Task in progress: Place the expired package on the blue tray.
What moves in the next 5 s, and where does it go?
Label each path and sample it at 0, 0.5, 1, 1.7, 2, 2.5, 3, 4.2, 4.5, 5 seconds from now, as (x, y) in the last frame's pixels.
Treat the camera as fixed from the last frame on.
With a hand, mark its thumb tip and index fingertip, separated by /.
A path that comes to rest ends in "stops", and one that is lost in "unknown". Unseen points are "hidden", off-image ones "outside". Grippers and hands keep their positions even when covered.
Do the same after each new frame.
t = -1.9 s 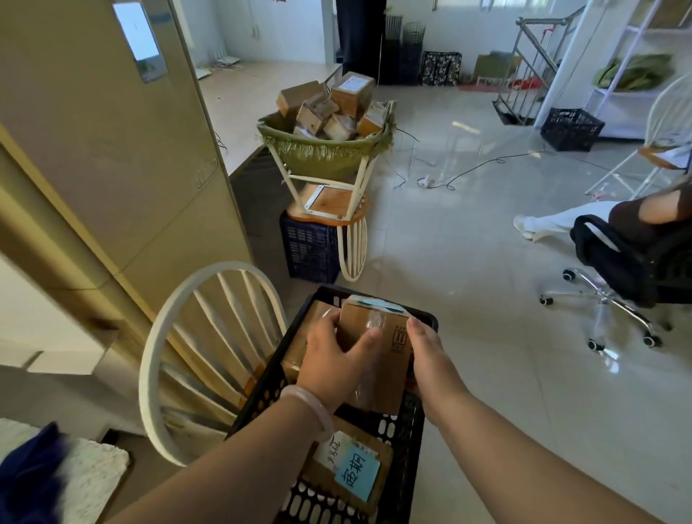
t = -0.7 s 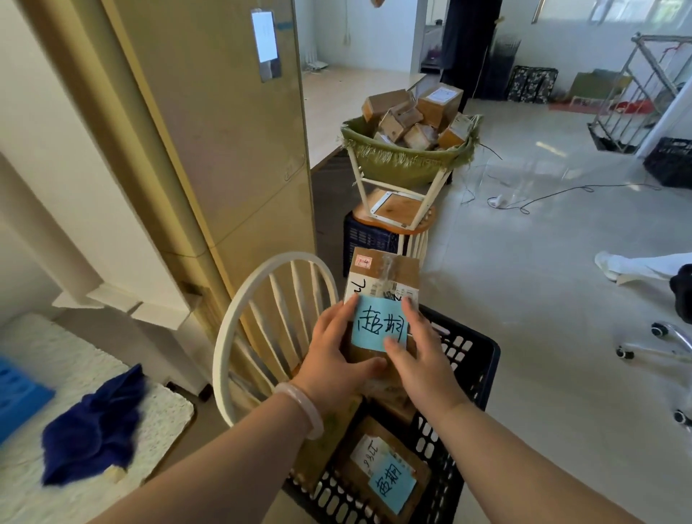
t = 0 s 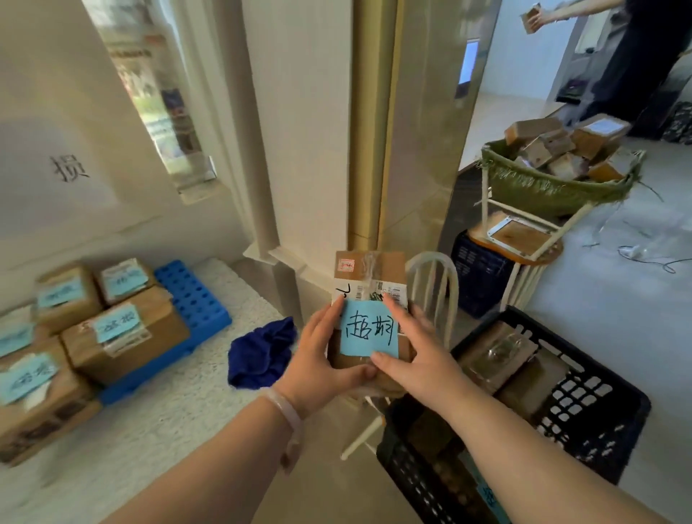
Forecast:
taped cardboard box with blue 超期 (expired) note and small red stamp sticker: (370, 319) (49, 418) outside outside outside outside outside outside outside outside
left hand: (376, 369)/(345, 294) (28, 492)/outside outside outside outside outside outside outside outside outside
right hand: (372, 350)/(386, 291) (23, 476)/(49, 380) outside outside outside outside outside outside outside outside

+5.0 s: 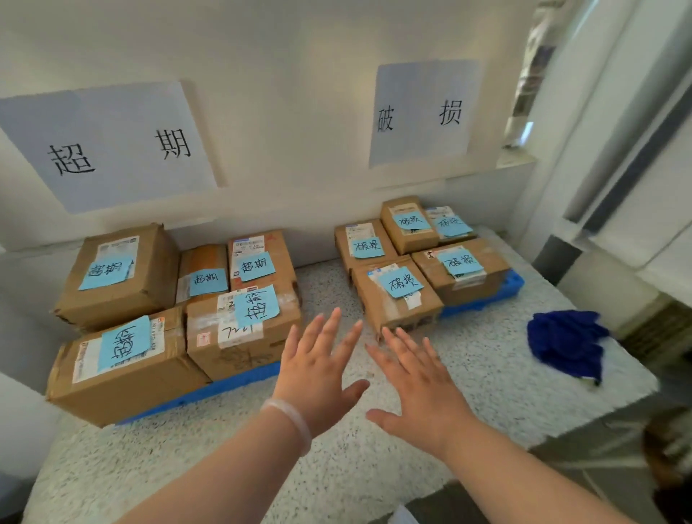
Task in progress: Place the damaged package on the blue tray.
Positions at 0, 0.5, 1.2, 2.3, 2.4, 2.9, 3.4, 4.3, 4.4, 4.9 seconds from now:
left hand: (371, 374)/(361, 315) outside outside outside outside outside outside outside outside outside
right hand: (365, 405)/(370, 335) outside outside outside outside outside outside outside outside outside

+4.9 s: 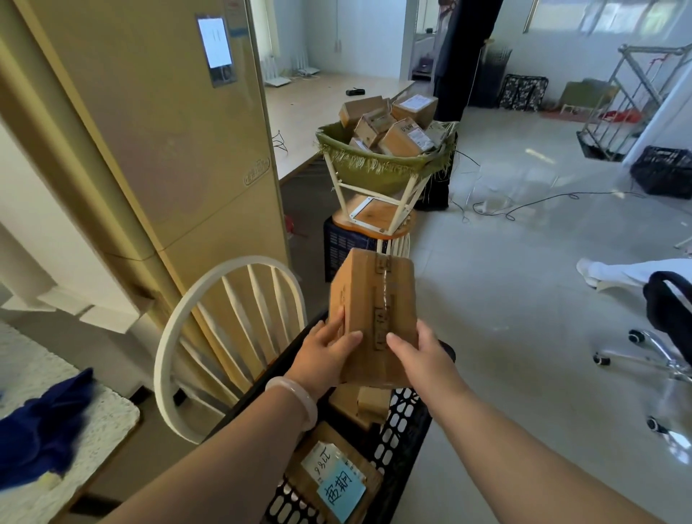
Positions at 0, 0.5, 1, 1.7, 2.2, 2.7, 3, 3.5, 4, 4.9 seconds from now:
large printed cardboard box with blue 破损 (damaged) note: (374, 316) (339, 311) (303, 331) (136, 391) outside outside outside outside outside outside
left hand: (369, 331)/(345, 308) (361, 346)/(295, 305) (282, 356)/(253, 316) (88, 437)/(88, 363) outside/(20, 447) outside outside outside outside outside
right hand: (387, 327)/(398, 312) (352, 343)/(343, 317) (313, 359)/(350, 304) (141, 416)/(197, 340) (19, 506)/(11, 413) outside outside/(14, 446) outside outside outside

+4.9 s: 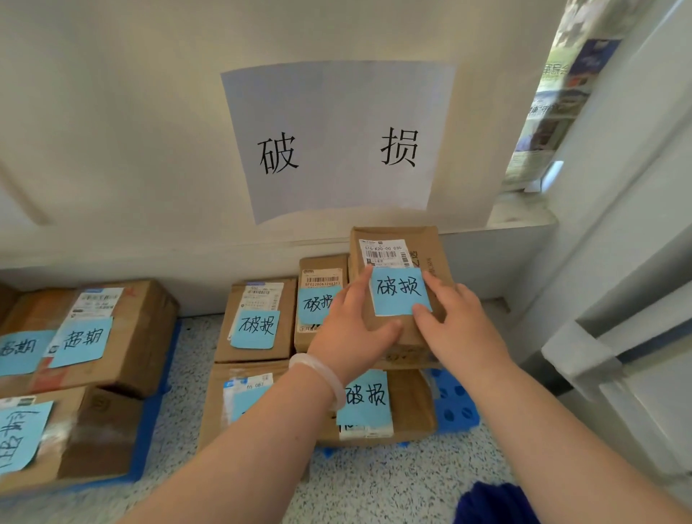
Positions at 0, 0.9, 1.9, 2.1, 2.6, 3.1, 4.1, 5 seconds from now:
large printed cardboard box with blue 破损 (damaged) note: (398, 290) (382, 289) (390, 298) stops
left hand: (398, 317)/(367, 259) (374, 305)/(356, 265) outside unknown
right hand: (416, 299)/(426, 264) (383, 311)/(396, 269) outside unknown

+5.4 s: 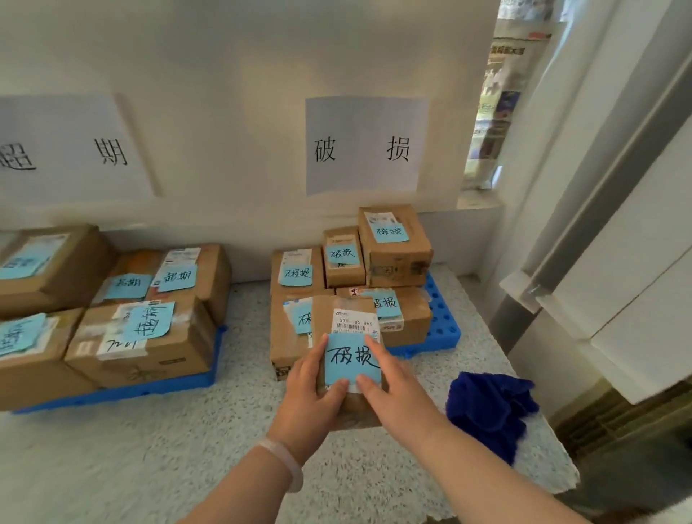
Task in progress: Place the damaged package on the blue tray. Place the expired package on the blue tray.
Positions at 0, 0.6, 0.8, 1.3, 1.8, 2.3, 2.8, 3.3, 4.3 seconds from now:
narrow cardboard box with blue 破损 (damaged) note: (347, 359) (306, 294) (305, 293) (309, 301) stops
left hand: (345, 376)/(328, 334) (304, 304)/(285, 280) (303, 302)/(284, 278) (348, 364)/(334, 315) outside/(603, 490) outside outside outside outside
right hand: (357, 370)/(366, 328) (307, 305)/(315, 274) (307, 303)/(316, 273) (340, 386)/(353, 327) outside/(587, 505) outside outside outside outside

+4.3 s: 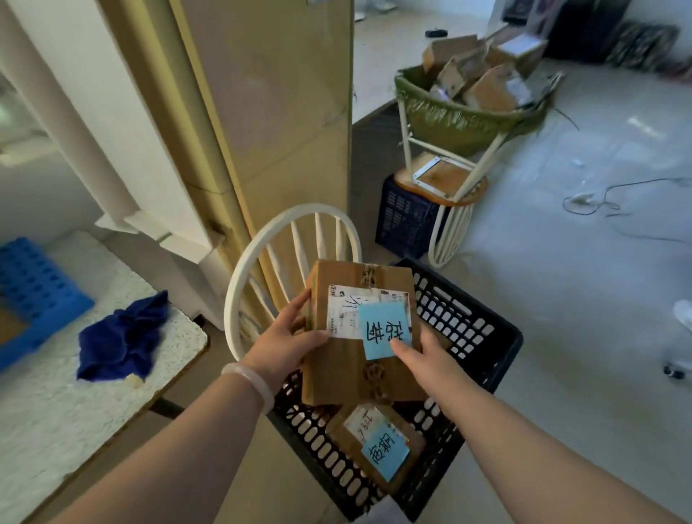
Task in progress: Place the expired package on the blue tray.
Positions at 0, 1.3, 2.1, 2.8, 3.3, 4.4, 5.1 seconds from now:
wide flat cardboard box with blue 超期 (expired) note: (362, 332) (330, 284) (288, 321) outside outside outside outside
left hand: (334, 334)/(314, 289) (291, 298)/(272, 297) (238, 344)/(223, 309) outside outside outside outside
right hand: (386, 338)/(404, 319) (383, 293)/(418, 285) (314, 315)/(339, 287) outside outside outside outside

